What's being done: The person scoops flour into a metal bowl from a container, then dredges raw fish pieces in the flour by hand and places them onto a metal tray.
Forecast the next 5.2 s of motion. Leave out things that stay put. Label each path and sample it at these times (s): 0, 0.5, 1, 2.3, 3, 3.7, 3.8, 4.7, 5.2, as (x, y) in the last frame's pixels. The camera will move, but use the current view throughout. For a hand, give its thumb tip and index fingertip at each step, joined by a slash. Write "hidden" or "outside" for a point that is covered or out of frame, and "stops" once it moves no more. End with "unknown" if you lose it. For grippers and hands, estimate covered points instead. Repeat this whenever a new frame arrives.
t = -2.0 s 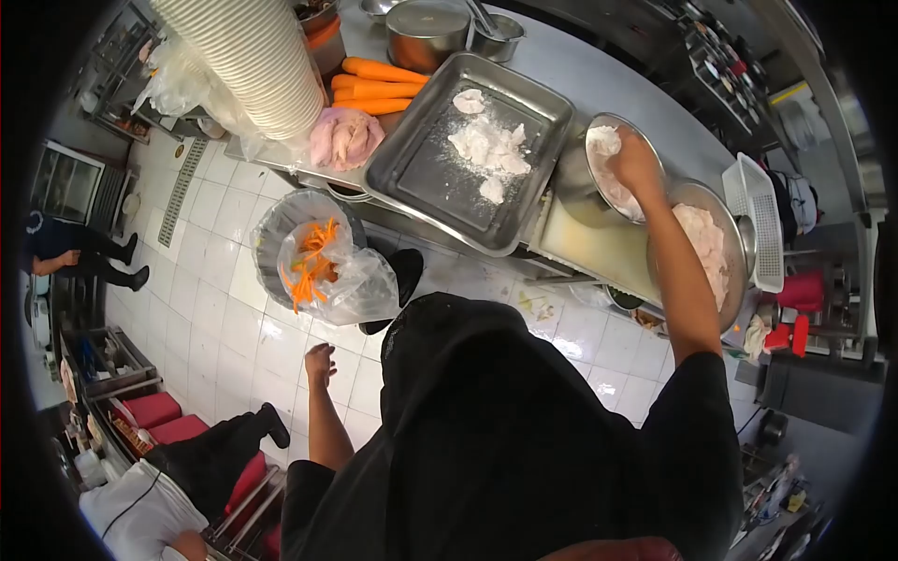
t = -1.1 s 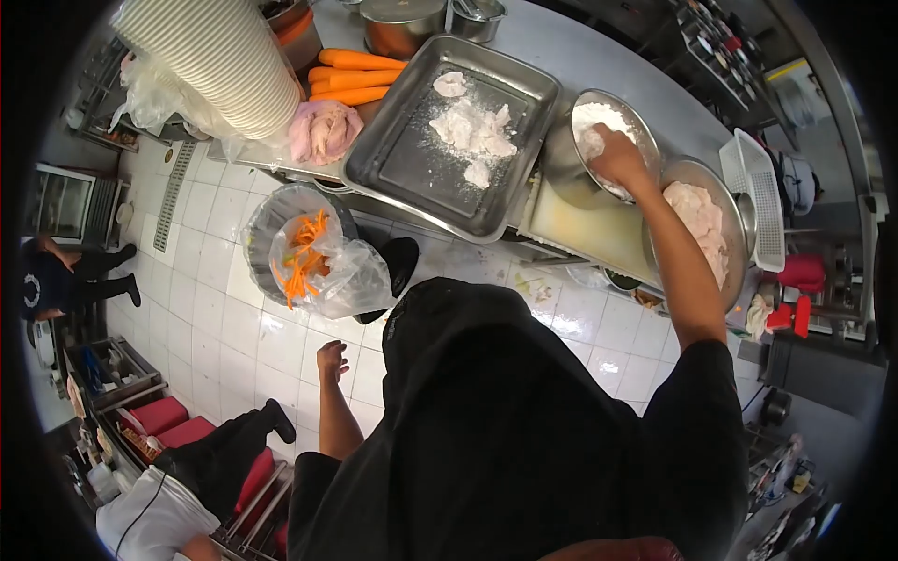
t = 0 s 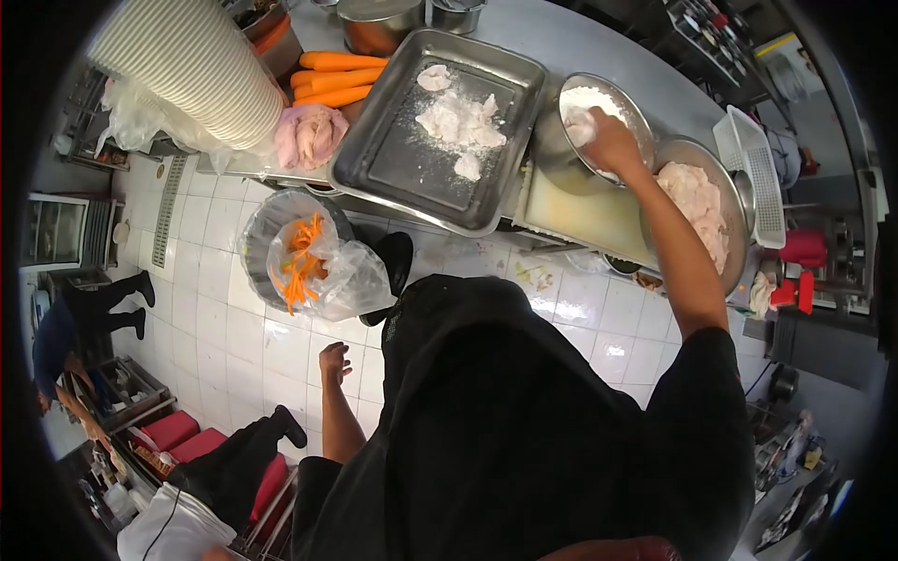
handful of fish pieces: (582, 129) (590, 123) (588, 119) (588, 132) (577, 129) (501, 82) (475, 90) (494, 122) hidden
left hand: (345, 347)/(343, 342) (344, 347)/(341, 342) (344, 346)/(342, 341) (348, 344)/(345, 339) (346, 343)/(345, 339) (338, 338)/(337, 334) (337, 336)/(335, 331) (282, 279)/(278, 271) (700, 289)/(726, 285)
right hand: (594, 142)/(596, 111) (599, 132)/(598, 100) (599, 131)/(597, 96) (606, 154)/(600, 112) (587, 143)/(580, 113) (496, 79)/(500, 61) (478, 83)/(484, 64) (576, 72)/(577, 63) (621, 152)/(616, 146)

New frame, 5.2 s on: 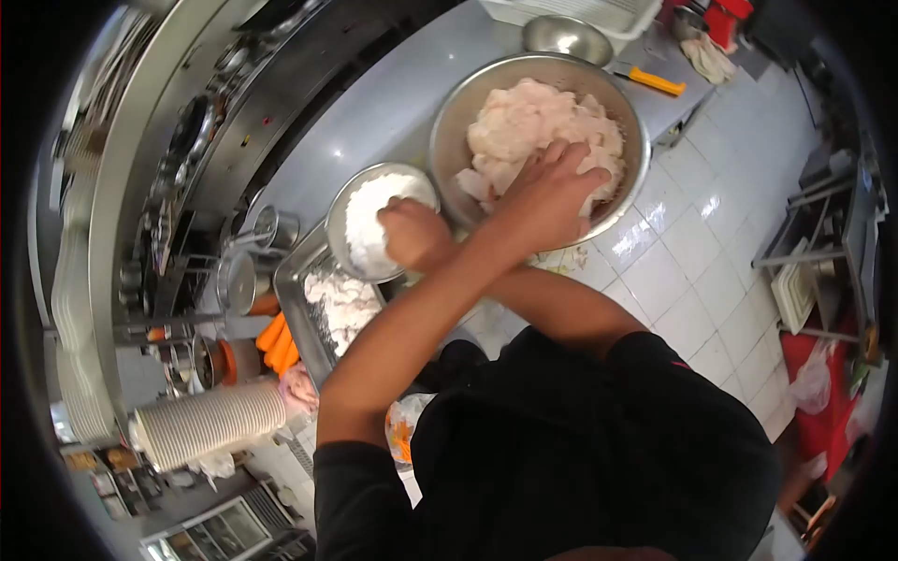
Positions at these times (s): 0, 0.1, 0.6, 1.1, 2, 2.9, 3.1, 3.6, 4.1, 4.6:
handful of fish pieces: (561, 161) (585, 143) (588, 132) (445, 129) (385, 230) (381, 211) (360, 231) (377, 228) (377, 219) (367, 221)
left hand: (583, 221)/(605, 177) (588, 197)/(617, 158) (579, 159)/(597, 151) (457, 132)/(451, 113) (226, 416)/(216, 400) (448, 478)/(448, 474) (430, 469)/(429, 464) (450, 470)/(449, 465) stops
right hand: (395, 229)/(390, 227) (399, 234)/(392, 230) (402, 238)/(396, 232) (391, 246)/(390, 235) (387, 236)/(369, 213) (388, 226)/(368, 206) (367, 242)/(344, 218) (385, 234)/(365, 218) (390, 227)/(369, 207) (371, 225)/(347, 207)

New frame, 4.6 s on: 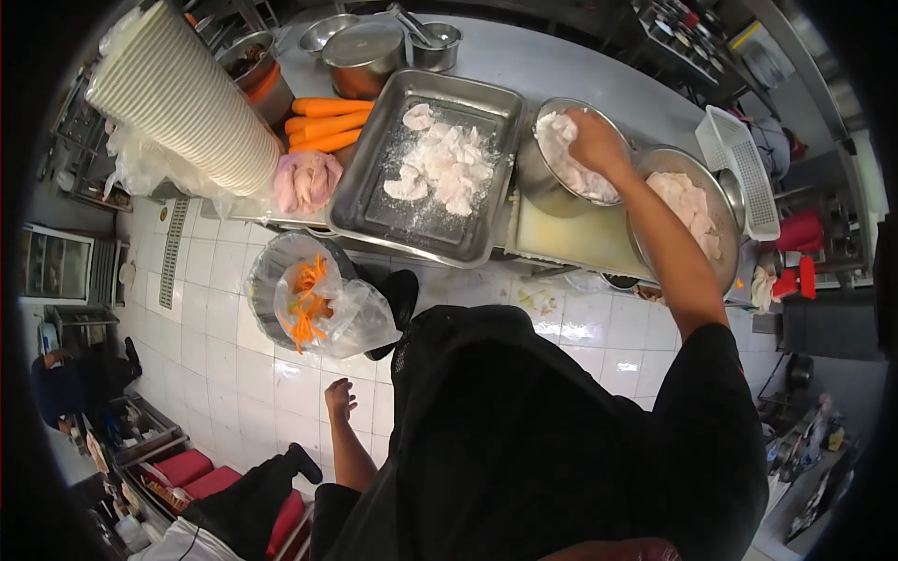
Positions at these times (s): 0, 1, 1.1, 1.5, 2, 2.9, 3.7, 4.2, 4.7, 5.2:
handful of fish pieces: (564, 137) (570, 139) (573, 139) (561, 146) (561, 140) (564, 151) (561, 153) (594, 135) (458, 113) (434, 151)
right hand: (575, 146)/(571, 115) (588, 130)/(581, 114) (590, 128)/(587, 112) (556, 159)/(562, 123) (571, 142)/(570, 115) (577, 161)/(566, 132) (565, 174)/(559, 135) (598, 126)/(601, 111) (447, 101)/(461, 83) (567, 162)/(559, 143)

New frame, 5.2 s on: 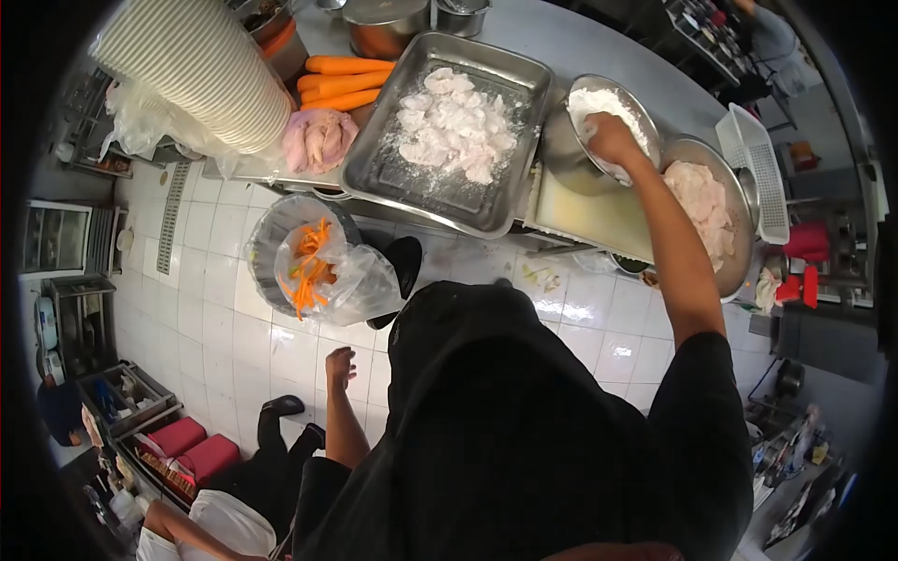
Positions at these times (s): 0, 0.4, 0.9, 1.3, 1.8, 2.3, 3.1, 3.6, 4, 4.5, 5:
flour-coated fish piece: (589, 129) (563, 66) hidden hidden hidden hidden hidden hidden hidden hidden hidden
left hand: (352, 352)/(350, 347) (347, 337)/(345, 330) (402, 194)/(392, 175) (584, 94)/(581, 70) (397, 198)/(379, 175) (321, 323)/(315, 316) (697, 270)/(714, 274) (688, 259)/(696, 268) (702, 226)/(708, 226) (675, 101)/(672, 95) (697, 210)/(710, 200)
right hand: (594, 140)/(586, 120) (566, 65)/(562, 48) (616, 156)/(605, 135) (602, 141)/(598, 126) (597, 119)/(592, 106) (622, 123)/(611, 105) (633, 147)/(630, 139) (635, 152)/(631, 145) (625, 147)/(628, 146) (613, 161)/(620, 146) (597, 155)/(602, 144)

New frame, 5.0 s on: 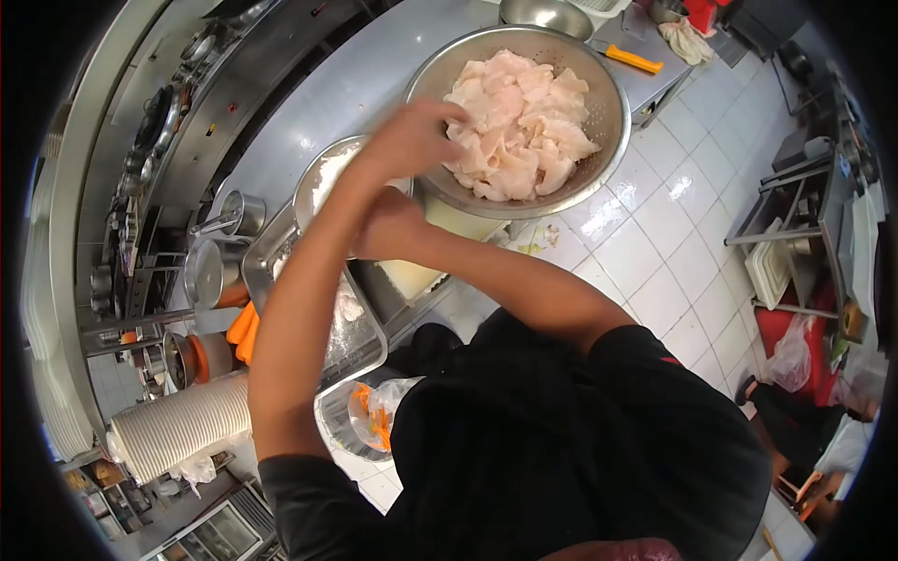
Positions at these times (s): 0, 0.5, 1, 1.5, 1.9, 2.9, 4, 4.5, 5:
handful of fish pieces: (470, 147) (491, 138) (361, 109) (333, 218) (339, 211) (331, 216) (344, 203) (338, 208) (357, 204)
left hand: (458, 155)/(466, 118) (493, 156)/(501, 138) (365, 123)/(366, 107) (295, 199)/(292, 170) (257, 470)/(245, 451) (428, 465)/(424, 460) (449, 457)/(444, 453) (440, 458)/(437, 454) (448, 456)/(444, 451)
right hand: (358, 237)/(354, 220) (346, 242)/(352, 226) (364, 236)/(353, 223) (352, 228)/(341, 203) (349, 231)/(326, 190) (336, 227)/(315, 193) (356, 198)/(332, 179) (344, 210)/(324, 186) (374, 210)/(347, 178)

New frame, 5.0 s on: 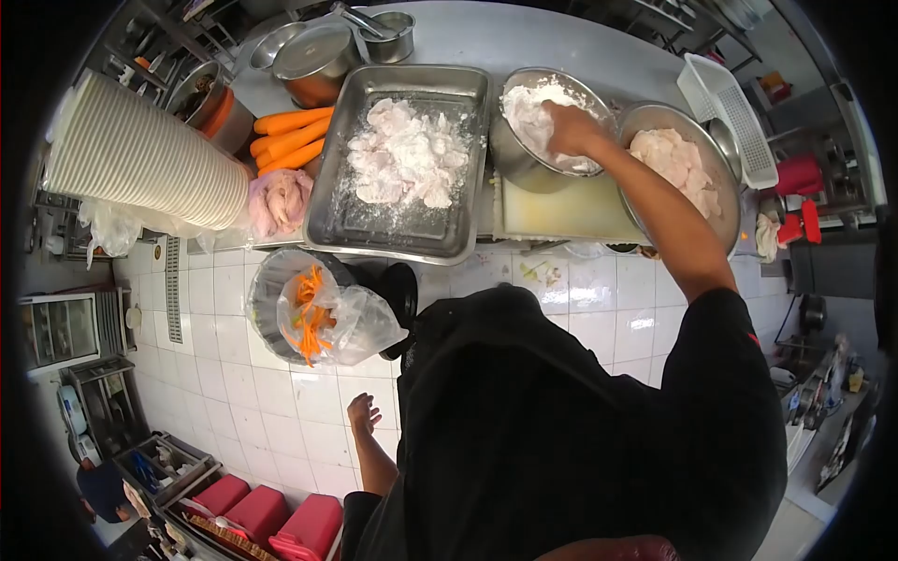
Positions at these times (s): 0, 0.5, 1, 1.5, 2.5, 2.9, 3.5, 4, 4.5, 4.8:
right hand: (555, 146)/(550, 106) (532, 135)/(526, 95) (546, 132)/(535, 91) (556, 138)/(544, 108) (556, 118)/(539, 80) (574, 116)/(556, 78) (549, 130)/(537, 94) (555, 112)/(549, 71) (554, 113)/(542, 83) (556, 119)/(544, 88)

